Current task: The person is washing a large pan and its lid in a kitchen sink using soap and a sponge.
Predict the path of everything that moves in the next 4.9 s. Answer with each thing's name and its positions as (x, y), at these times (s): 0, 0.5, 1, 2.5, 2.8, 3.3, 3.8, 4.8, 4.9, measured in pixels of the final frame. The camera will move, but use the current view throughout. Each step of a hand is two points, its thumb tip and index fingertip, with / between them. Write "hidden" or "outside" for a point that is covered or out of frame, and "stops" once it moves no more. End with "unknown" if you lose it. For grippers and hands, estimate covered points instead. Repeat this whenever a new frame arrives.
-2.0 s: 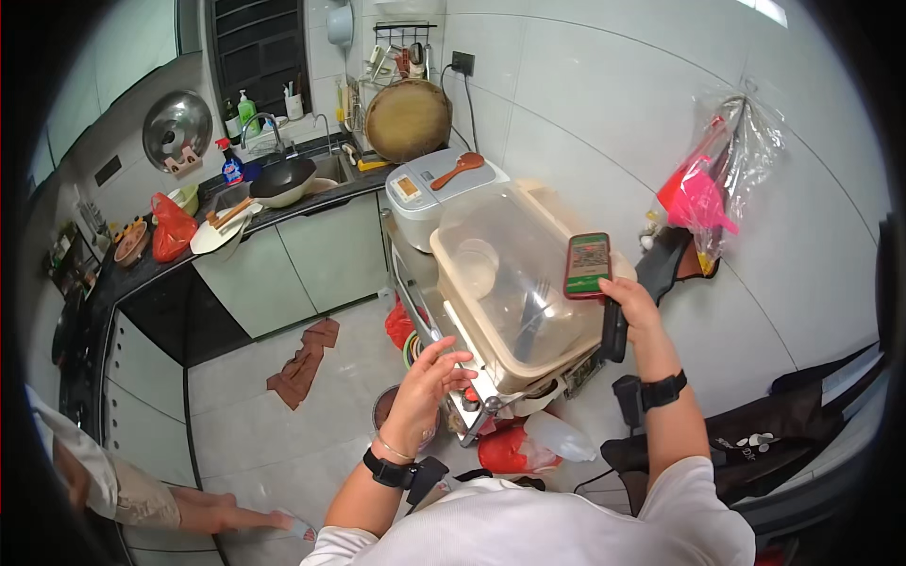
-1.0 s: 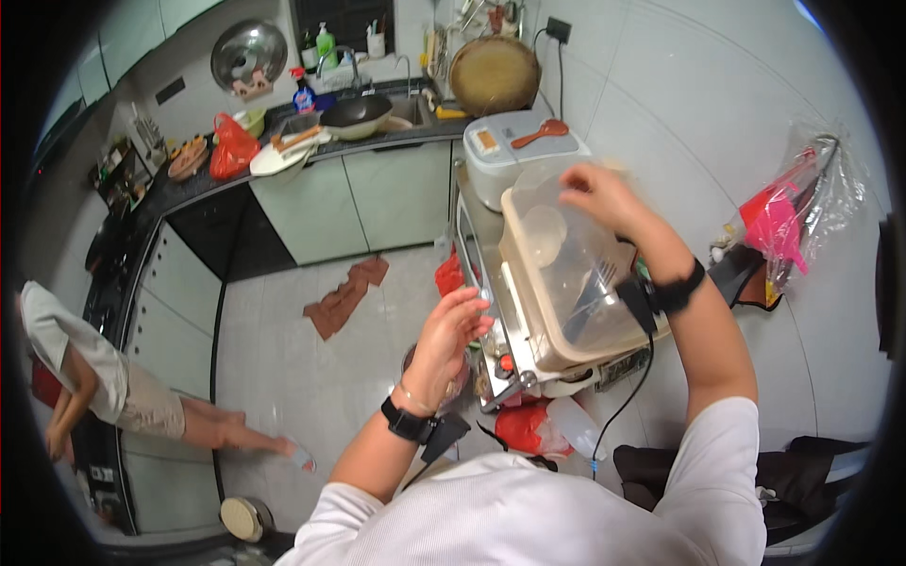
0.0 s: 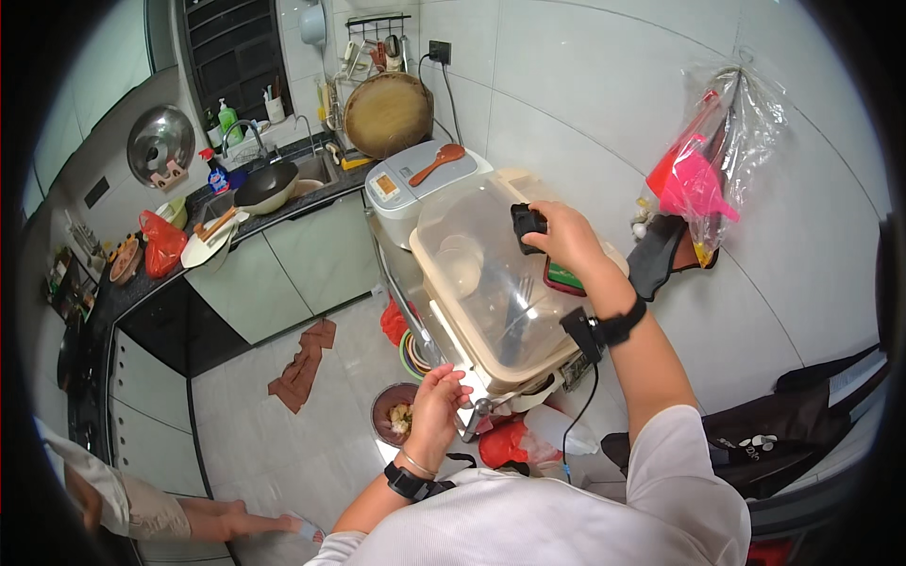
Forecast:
left hand: (453, 382)/(451, 367) (546, 455)/(567, 414) (526, 467)/(553, 453) outside outside (117, 451)/(122, 447) (201, 200)/(215, 194) (111, 141)/(112, 136) (156, 144)/(162, 138)
right hand: (528, 241)/(532, 211) (474, 328)/(462, 319) (501, 386)/(488, 381) (605, 439)/(599, 438) (625, 481)/(624, 480) (677, 386)/(689, 373) (367, 102)/(368, 95) (184, 24)/(195, 21) (187, 67)/(192, 68)

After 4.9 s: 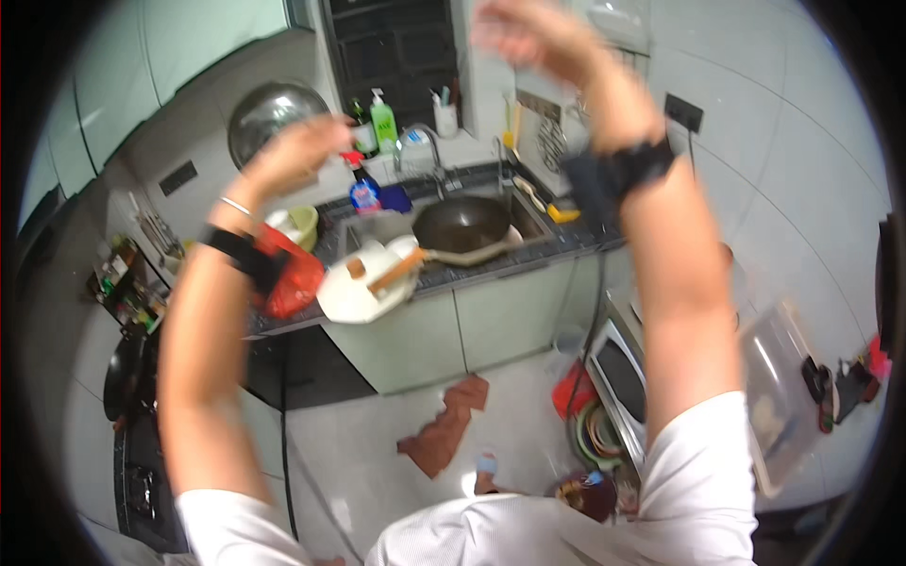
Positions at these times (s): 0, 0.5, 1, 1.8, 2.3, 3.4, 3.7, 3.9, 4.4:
left hand: (334, 129)/(336, 120) (350, 172)/(358, 176) (396, 168)/(408, 169) unknown
right hand: outside (476, 161)/(477, 160) (487, 170)/(492, 172) (441, 191)/(455, 189) (358, 272)/(363, 280) (400, 237)/(405, 236) (498, 194)/(512, 192) (547, 186)/(567, 187) (453, 233)/(472, 219)

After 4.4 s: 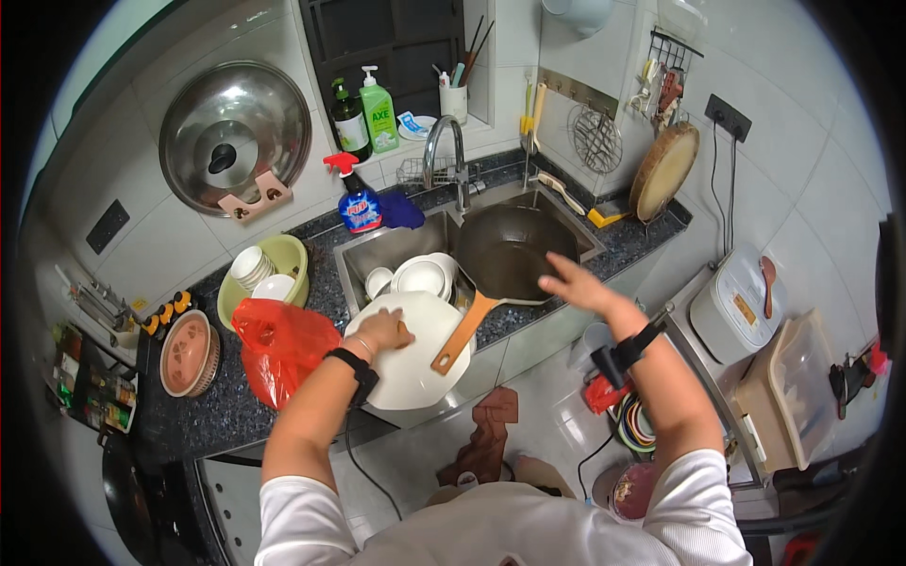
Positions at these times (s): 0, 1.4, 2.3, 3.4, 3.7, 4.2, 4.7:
white pan lid with wooden knob: (405, 350) (241, 457) (224, 419) (222, 409) stops
large black pan with wooden handle: (517, 253) (517, 253) (517, 253) (505, 262) (446, 254) (397, 253) (409, 256)
left hand: (410, 337)/(400, 314) (231, 453)/(222, 436) (212, 412)/(200, 401) (469, 352)/(465, 350) (414, 349)/(411, 342) (332, 338)/(329, 328) (367, 348)/(366, 342)
right hand: (545, 282)/(554, 255) (532, 315)/(531, 292) (518, 336)/(524, 313) (559, 281)/(559, 289) (503, 282)/(501, 287) (481, 268)/(482, 263) (588, 101)/(579, 85)

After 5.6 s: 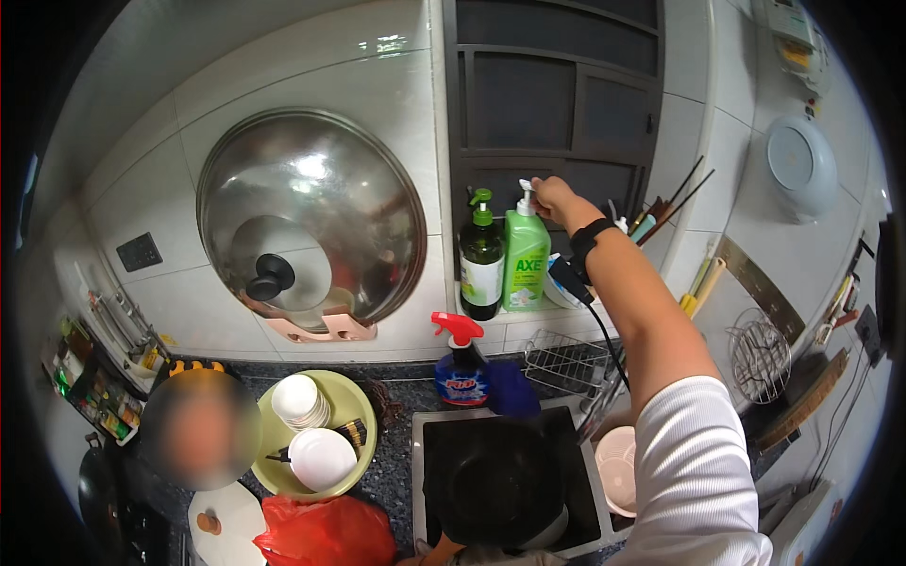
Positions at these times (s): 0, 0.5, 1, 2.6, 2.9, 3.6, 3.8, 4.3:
large black pan with wooden handle: (498, 481) (503, 477) (502, 484) (517, 480) (515, 481) (508, 484) stops
beige dishcloth: outside outside outside outside outside outside outside (542, 550)
right hand: (531, 180)/(531, 193) (549, 186)/(549, 199) (545, 179)/(550, 197) (635, 371)/(630, 384) (541, 476)/(535, 470) (531, 536)/(523, 528) outside (581, 520)/(580, 516)

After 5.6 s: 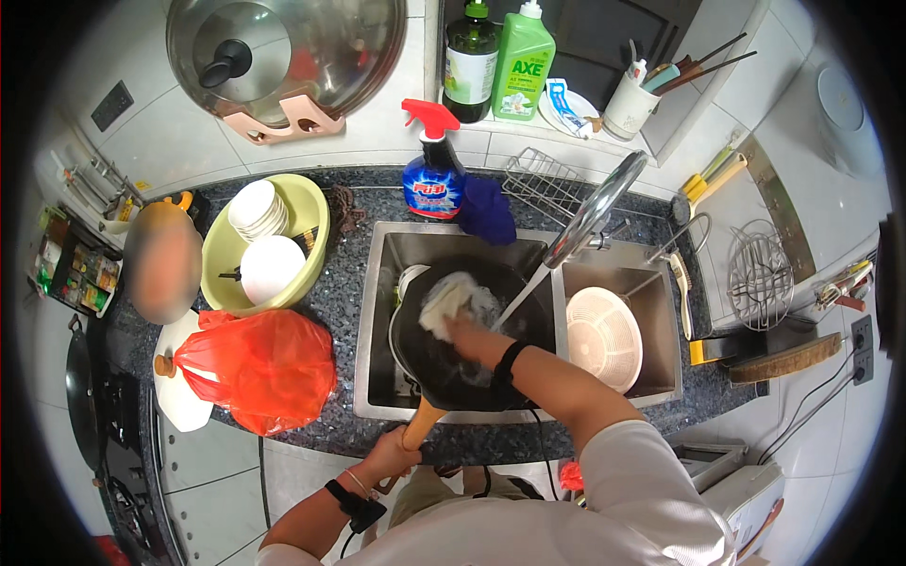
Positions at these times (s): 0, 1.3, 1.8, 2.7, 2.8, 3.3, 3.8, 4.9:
beige dishcloth: (449, 304) (484, 352) (433, 314) (434, 320) (452, 296) (491, 361) (471, 280) (488, 389)
right hand: (452, 342)/(450, 316) (496, 366)/(482, 343) (433, 327)/(430, 313) (438, 335)/(434, 316) (457, 312)/(448, 289) (488, 376)/(487, 370) (472, 277)/(483, 265) (508, 395)/(501, 391)

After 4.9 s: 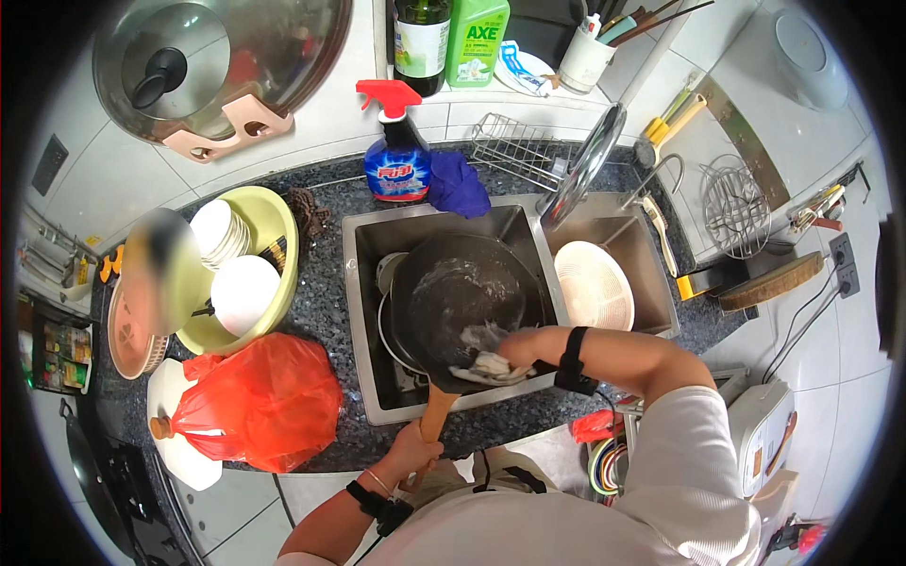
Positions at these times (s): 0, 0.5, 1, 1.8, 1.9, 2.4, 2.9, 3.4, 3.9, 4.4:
beige dishcloth: (491, 364) (482, 297) (447, 350) (483, 335) (471, 354) (461, 274) (459, 343) (480, 274) (482, 267) (415, 286)
right hand: (514, 366)/(506, 363) (496, 283)/(486, 258) (457, 360)/(454, 357) (498, 349)/(493, 345) (473, 366)/(471, 361) (458, 285)/(460, 283) (459, 355)/(463, 363) (467, 261)/(466, 268) (472, 262)/(479, 268) (413, 306)/(418, 296)

